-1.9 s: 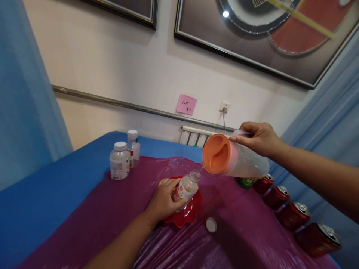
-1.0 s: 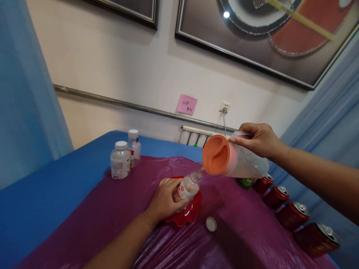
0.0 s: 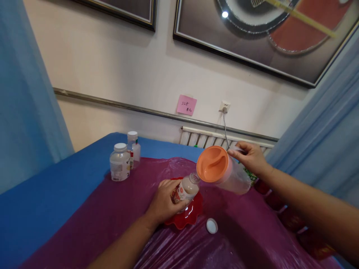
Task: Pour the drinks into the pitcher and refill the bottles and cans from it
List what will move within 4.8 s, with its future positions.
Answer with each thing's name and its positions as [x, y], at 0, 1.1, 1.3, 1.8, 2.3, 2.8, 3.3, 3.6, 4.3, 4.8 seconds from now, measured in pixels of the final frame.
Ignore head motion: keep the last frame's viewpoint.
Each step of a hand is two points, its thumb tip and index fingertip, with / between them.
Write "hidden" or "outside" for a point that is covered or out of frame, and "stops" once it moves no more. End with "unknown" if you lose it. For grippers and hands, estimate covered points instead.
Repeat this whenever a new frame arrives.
plastic bottle with red and white label: [186, 190] [183, 187] [183, 187] [185, 190] [188, 195] stops
white bottle cap: [212, 226] [212, 226] [212, 226] [215, 187] [203, 182] [206, 187] [205, 187] stops
left hand: [186, 201]/[186, 183] [184, 192]/[179, 177] [184, 192]/[179, 177] [188, 196]/[185, 179] [188, 204]/[191, 184] stops
right hand: [227, 152]/[238, 157] [218, 215]/[217, 204] [211, 235]/[205, 214] [215, 188]/[218, 183] [204, 186]/[206, 177] [202, 191]/[205, 179] [198, 198]/[206, 178] [207, 192]/[207, 180] [206, 191]/[207, 178] [207, 191]/[208, 177]

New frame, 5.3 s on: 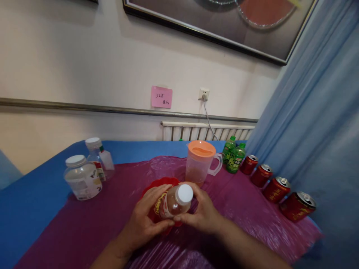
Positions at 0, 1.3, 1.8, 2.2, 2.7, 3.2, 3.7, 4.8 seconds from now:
plastic bottle with red and white label: [173, 203] [249, 175] stops
white bottle cap: [185, 194] [256, 162] stops
plastic bottle with white and yellow label: [83, 179] [83, 179] [79, 183] [80, 180] [76, 177] [144, 180] [162, 190] [162, 189]
white bottle cap: [76, 161] [76, 161] [75, 167] [77, 165] [67, 159] [152, 167] [182, 187] [205, 201]
left hand: [171, 219]/[168, 188] [123, 185]/[112, 177] [100, 185]/[59, 187] [100, 182]/[73, 182] [92, 176]/[71, 177] [148, 187]/[136, 173] [158, 201]/[159, 182] [161, 200]/[156, 182]
right hand: [175, 220]/[179, 188] [230, 199]/[235, 187] [196, 250]/[191, 252] [199, 258]/[190, 255] [200, 258]/[190, 254] [201, 230]/[193, 219] [181, 191]/[182, 187] [205, 208]/[202, 198]

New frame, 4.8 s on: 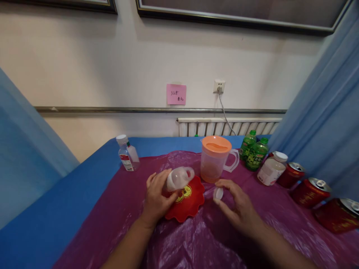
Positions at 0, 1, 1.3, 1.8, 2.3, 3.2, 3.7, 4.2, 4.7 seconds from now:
clear pitcher with orange lid: [214, 159] [212, 160] [214, 150] [212, 149] [208, 150] [207, 150] [209, 149] stops
plastic bottle with white and yellow label: [178, 179] [176, 182] [174, 182] [177, 185] [178, 186] stops
white bottle cap: [218, 194] [217, 220] stops
left hand: [177, 188]/[172, 172] [179, 188]/[171, 174] [178, 189]/[170, 175] [181, 194]/[174, 178] [182, 195]/[175, 179] stops
right hand: [218, 200]/[215, 190] [230, 147]/[232, 158] [227, 128]/[233, 139] [205, 128]/[222, 131] [194, 133]/[214, 132] [190, 134]/[209, 132] [192, 132]/[212, 131] [192, 131]/[214, 130] [192, 130]/[215, 129]

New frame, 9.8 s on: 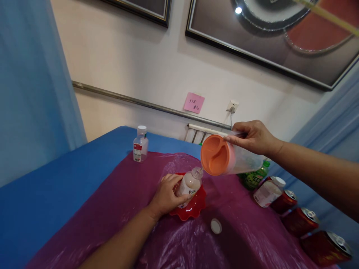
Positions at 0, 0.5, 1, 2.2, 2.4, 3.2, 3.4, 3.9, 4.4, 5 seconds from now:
clear pitcher with orange lid: [232, 158] [232, 158] [231, 158] [229, 162] [227, 164] [233, 166] stops
white bottle cap: [216, 226] [216, 226] [216, 226] [216, 226] [216, 226] [216, 226] [216, 226] [219, 211] [206, 175] [207, 182]
left hand: [190, 196]/[187, 179] [190, 197]/[187, 179] [189, 197]/[187, 180] [189, 197]/[188, 181] [189, 197]/[188, 180] [189, 190]/[185, 175] [190, 189]/[185, 175] [190, 191]/[186, 176] [191, 197]/[191, 179] [192, 202]/[193, 183]
right hand: [223, 139]/[239, 141] [223, 138]/[239, 141] [223, 139]/[238, 142] [224, 144]/[237, 147] [231, 145]/[242, 151] [257, 176]/[257, 174] [226, 212]/[225, 203] [222, 213]/[216, 201] [208, 177]/[214, 176] [209, 186]/[205, 173]

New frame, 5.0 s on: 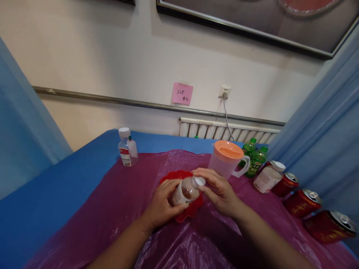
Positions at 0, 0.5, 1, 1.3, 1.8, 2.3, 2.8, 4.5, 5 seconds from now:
plastic bottle with white and yellow label: [186, 191] [186, 192] [185, 191] [185, 192] [185, 190] [186, 187] [234, 193] [275, 201] [275, 201]
white bottle cap: [199, 182] [199, 182] [198, 181] [198, 181] [195, 179] [196, 176] [255, 176] [293, 187] [293, 187]
left hand: [185, 205]/[185, 184] [186, 206]/[185, 185] [185, 205]/[184, 184] [184, 204]/[183, 183] [183, 203]/[183, 182] [185, 198]/[182, 179] [176, 185]/[174, 173] [159, 180]/[159, 172] [154, 183]/[154, 173]
right hand: [200, 188]/[193, 175] [192, 191]/[195, 174] [195, 192]/[200, 169] [196, 188]/[199, 169] [196, 187]/[199, 168] [185, 195]/[194, 169] [235, 192]/[242, 174] [141, 163]/[138, 147] [121, 142]/[121, 135]

